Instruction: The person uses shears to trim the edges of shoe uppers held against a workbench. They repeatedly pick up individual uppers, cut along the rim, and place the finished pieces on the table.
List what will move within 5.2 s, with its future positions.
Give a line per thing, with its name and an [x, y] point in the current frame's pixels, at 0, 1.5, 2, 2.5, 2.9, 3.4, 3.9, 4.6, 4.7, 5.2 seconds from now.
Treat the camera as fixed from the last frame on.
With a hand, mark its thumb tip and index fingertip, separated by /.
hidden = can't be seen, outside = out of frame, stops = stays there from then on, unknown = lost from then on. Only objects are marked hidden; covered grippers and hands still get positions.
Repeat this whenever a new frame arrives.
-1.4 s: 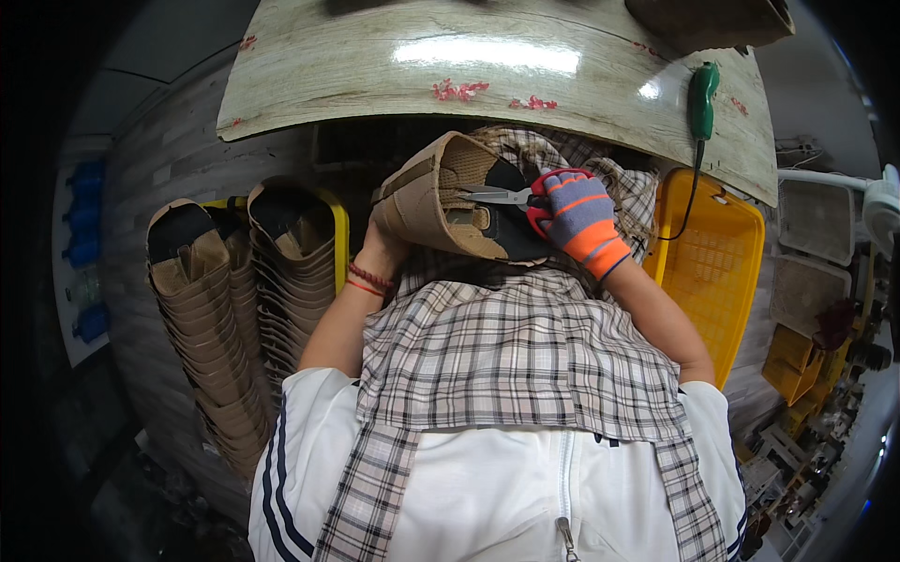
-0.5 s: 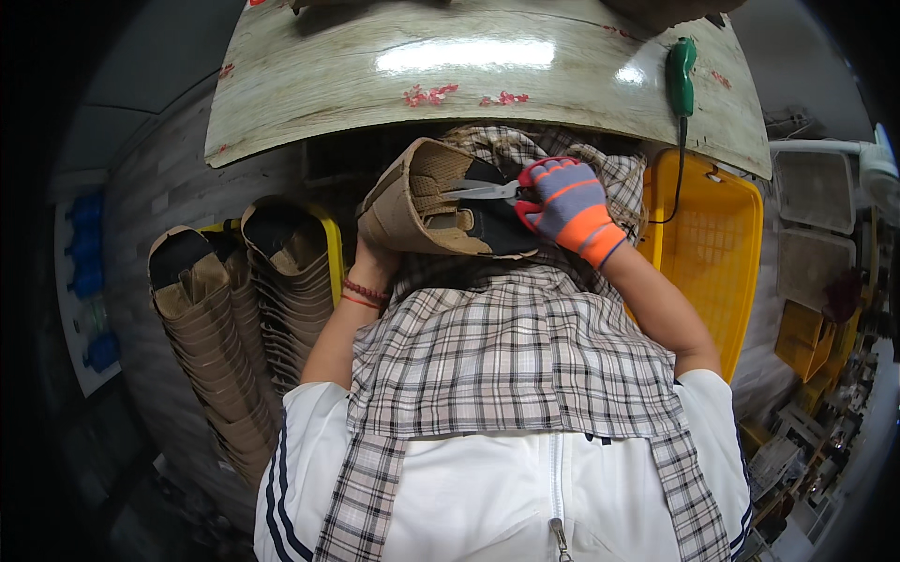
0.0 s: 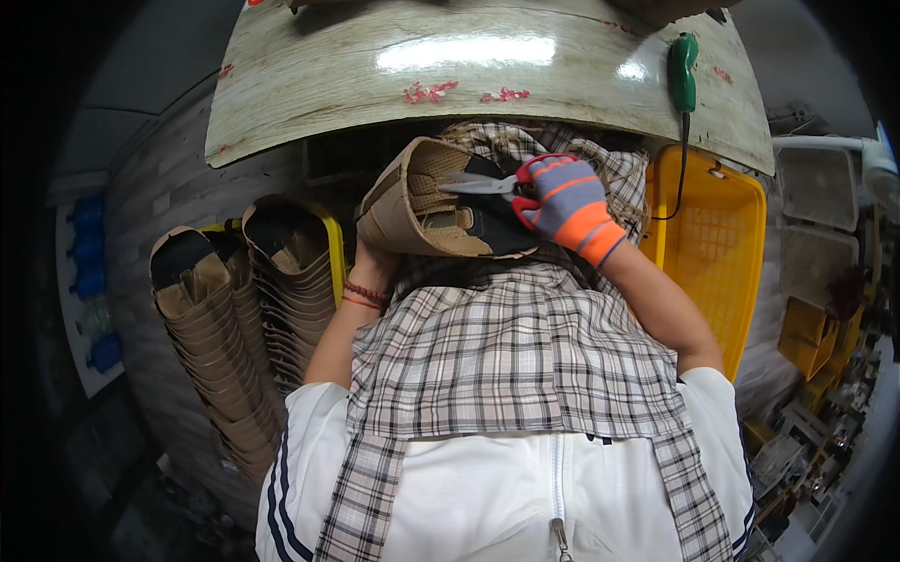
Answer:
red-handled shears: [503, 185] [509, 256] [508, 255] [499, 252] [509, 214] [453, 234] [504, 225] [496, 237] [490, 238] [456, 239]
tan shoe upper: [432, 201] [428, 229] [429, 230] [428, 230] [425, 231] [420, 225] [429, 234] [428, 230] [427, 229] [420, 227]
left hand: [385, 197]/[393, 187] [404, 261]/[393, 233] [405, 262]/[394, 235] [401, 264]/[393, 237] [396, 261]/[395, 241] stops
right hand: [519, 198]/[525, 177] [534, 266]/[538, 246] [527, 262]/[530, 243] [521, 259]/[522, 239] [525, 224]/[527, 205] [478, 242]/[483, 220] [518, 251]/[531, 214] [504, 276]/[531, 234] [499, 281]/[528, 236] [467, 279]/[510, 246]

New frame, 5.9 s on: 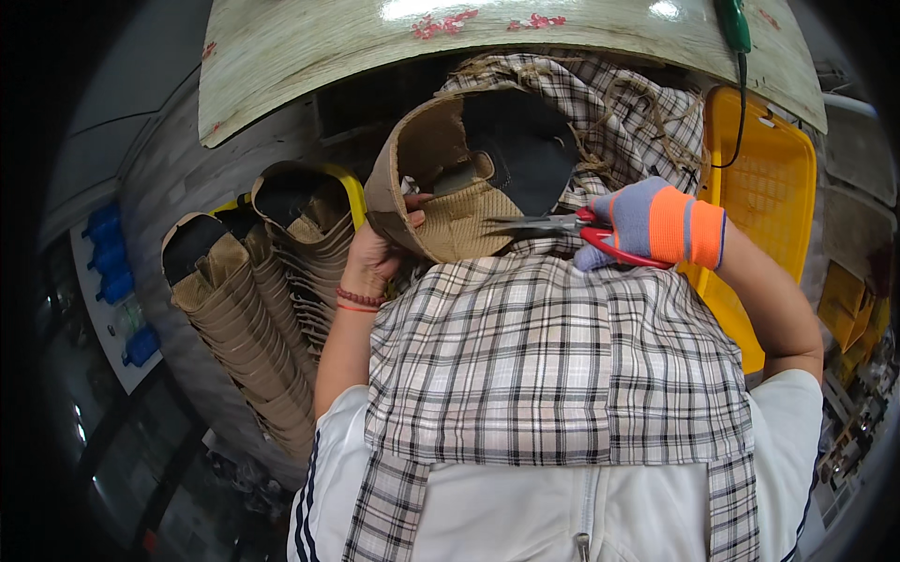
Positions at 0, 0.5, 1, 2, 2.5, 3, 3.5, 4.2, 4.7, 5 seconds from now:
red-handled shears: [565, 222] [549, 233] [559, 203] [554, 208] [563, 197] [540, 177] [525, 161] [499, 165] [496, 154] [492, 161]
tan shoe upper: [456, 174] [451, 171] [452, 171] [443, 189] [448, 189] [456, 160] [466, 170] [456, 172] [450, 168] [448, 168]
left hand: [418, 215]/[421, 196] [409, 205]/[412, 189] [450, 270]/[458, 241] [384, 190]/[386, 182] [380, 193]/[384, 176] [419, 149]/[420, 130] [442, 179]/[435, 156] [435, 189]/[425, 152] [384, 153]/[401, 137] [380, 154]/[400, 137]
right hand: [576, 267]/[605, 222] [562, 269]/[593, 230] [557, 243]/[605, 227] [553, 246]/[596, 225] [567, 241]/[602, 204] [561, 145]/[577, 239] [536, 160]/[580, 199] [496, 169]/[557, 207] [466, 162]/[549, 202] [459, 174]/[535, 198]

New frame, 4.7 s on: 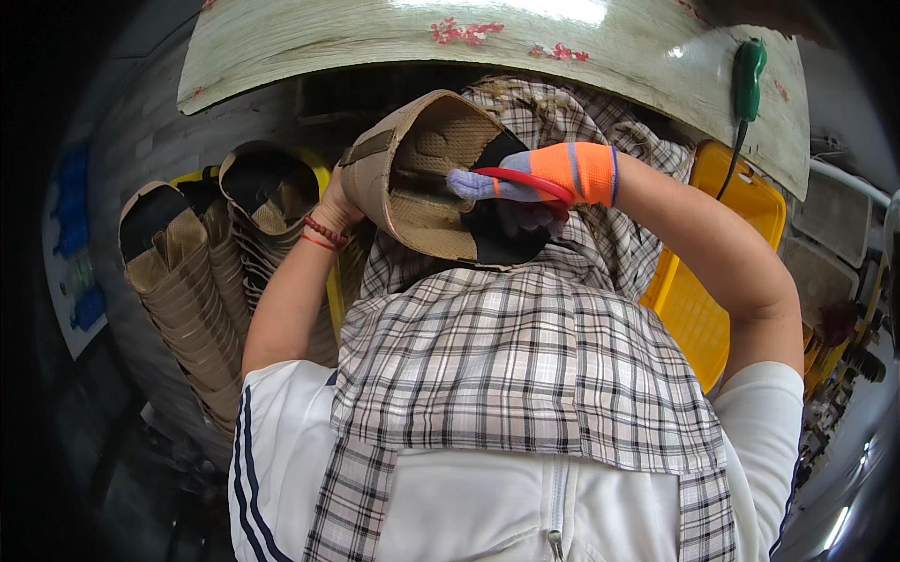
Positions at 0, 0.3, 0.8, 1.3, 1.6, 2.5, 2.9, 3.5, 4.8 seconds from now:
red-handled shears: [485, 174] [478, 179] [471, 194] [477, 201] [549, 217] [548, 222] [553, 220] [537, 218] [573, 213]
tan shoe upper: [426, 177] [424, 177] [428, 175] [421, 174] [431, 178] [442, 181] [442, 180] [433, 180] [392, 180]
left hand: [364, 150]/[384, 137] [361, 150]/[384, 136] [382, 171]/[391, 145] [369, 162]/[382, 143] [372, 156]/[390, 141] [389, 165]/[397, 150] [399, 167]/[404, 149] [397, 167]/[401, 146] [309, 139]/[365, 109]
right hand: [456, 177]/[526, 229] [444, 187]/[513, 223] [460, 219]/[518, 225] [464, 230]/[523, 229] [560, 221]/[600, 263] [552, 252]/[558, 243] [561, 252]/[553, 237] [542, 246]/[556, 243] [566, 244]/[573, 242]

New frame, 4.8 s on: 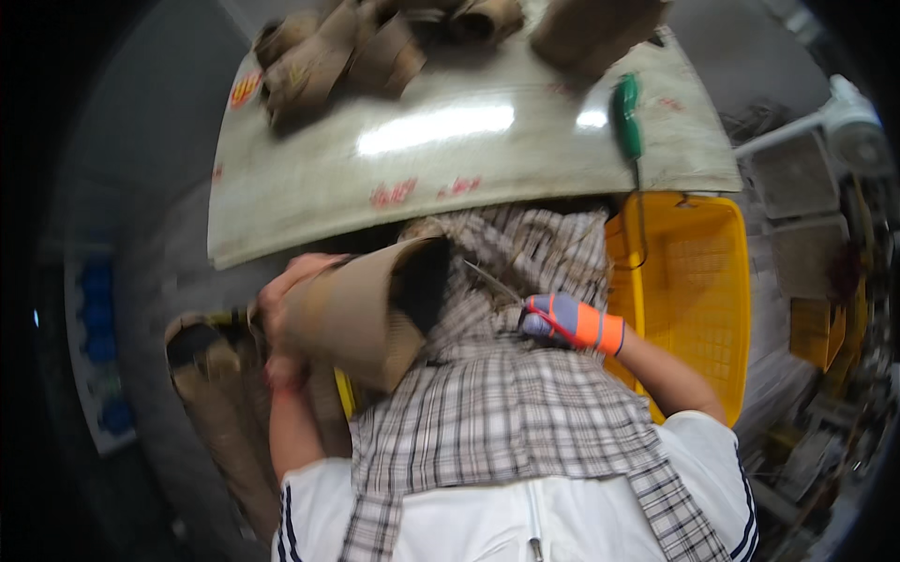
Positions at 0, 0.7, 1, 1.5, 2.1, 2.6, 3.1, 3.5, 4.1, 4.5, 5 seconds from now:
red-handled shears: [520, 301] [533, 278] [541, 278] [561, 266] [561, 264] [505, 265] [474, 270] [483, 267] [471, 267] [478, 261] [491, 272]
tan shoe upper: [366, 309] outside outside outside outside hidden hidden hidden hidden hidden hidden
tan shoe upper: hidden hidden hidden outside outside [407, 291] [405, 281] [413, 276] [409, 279] [407, 281] [404, 284]
stack of nested tan shoe uppers: [596, 31] [603, 16] [589, 11] [592, 20] [592, 20] [592, 20] [592, 20] [592, 20] [592, 20] [592, 20] hidden
left hand: [302, 289]/[336, 260] outside outside outside outside [325, 298]/[351, 283] [349, 284]/[364, 273] [359, 282]/[374, 274] [373, 284]/[374, 273] [370, 287]/[370, 275] [366, 292]/[369, 281]
right hand: [519, 328]/[529, 324] [528, 290]/[508, 304] [539, 294]/[512, 304] [567, 277]/[529, 294] [564, 276]/[531, 289] [521, 281]/[525, 258] [492, 280]/[493, 260] [499, 276]/[501, 257] [489, 275]/[489, 254] [491, 270]/[494, 252] [507, 277]/[508, 258]

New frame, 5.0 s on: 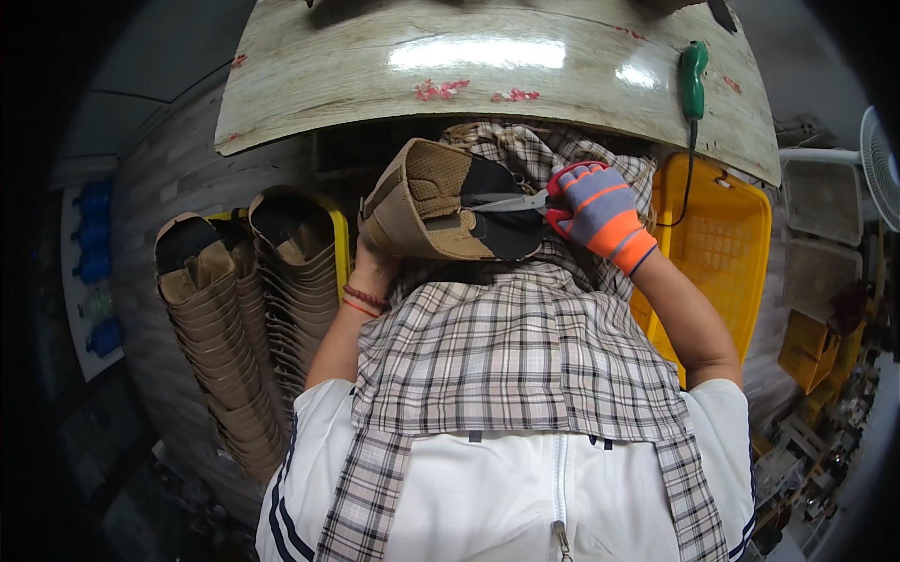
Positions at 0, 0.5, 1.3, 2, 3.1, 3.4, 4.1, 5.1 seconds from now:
red-handled shears: [536, 201] [546, 197] [536, 206] [507, 249] [480, 232] [458, 230] [495, 225] [467, 233]
tan shoe upper: [436, 202] [440, 209] [434, 206] [433, 224] stops
left hand: [394, 205]/[396, 195] [395, 207]/[397, 197] [374, 209]/[390, 192] [402, 259]/[395, 240] stops
right hand: [552, 209]/[556, 190] [560, 207]/[567, 187] [546, 224]/[555, 204] [525, 260]/[529, 241] [502, 244]/[506, 221] [481, 238]/[487, 221] [512, 249]/[525, 217] [482, 257]/[512, 235]

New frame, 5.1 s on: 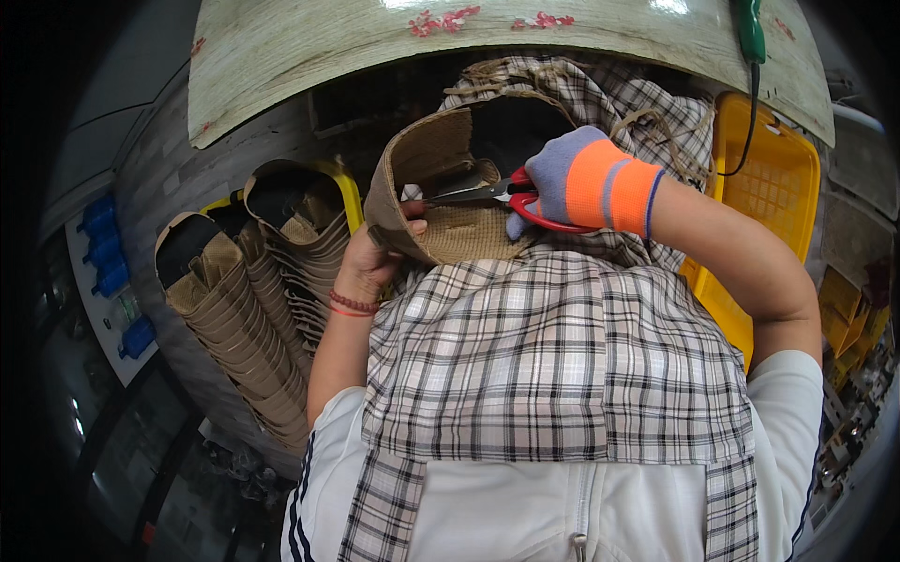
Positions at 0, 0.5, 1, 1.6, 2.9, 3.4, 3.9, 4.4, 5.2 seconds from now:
red-handled shears: [498, 190] [512, 158] [495, 153] [493, 183] [530, 180] [529, 162] [532, 168] [570, 157] [571, 132]
tan shoe upper: [450, 177] [444, 169] [436, 168] [435, 170] [448, 163] [452, 168] [451, 165] [418, 131] hidden
left hand: [418, 225]/[419, 206] [377, 162]/[386, 145] [378, 154]/[390, 140] [374, 191]/[389, 172] [402, 142]/[408, 122] [402, 144]/[411, 131] [378, 146]/[402, 128] [311, 132]/[340, 98] unknown
right hand: [518, 220]/[552, 189] [514, 165]/[578, 200] [473, 175]/[551, 193] [494, 229]/[553, 198] [550, 143]/[576, 242] [528, 172]/[580, 205] [529, 187]/[571, 202] [559, 171]/[559, 169] [550, 153]/[555, 145]

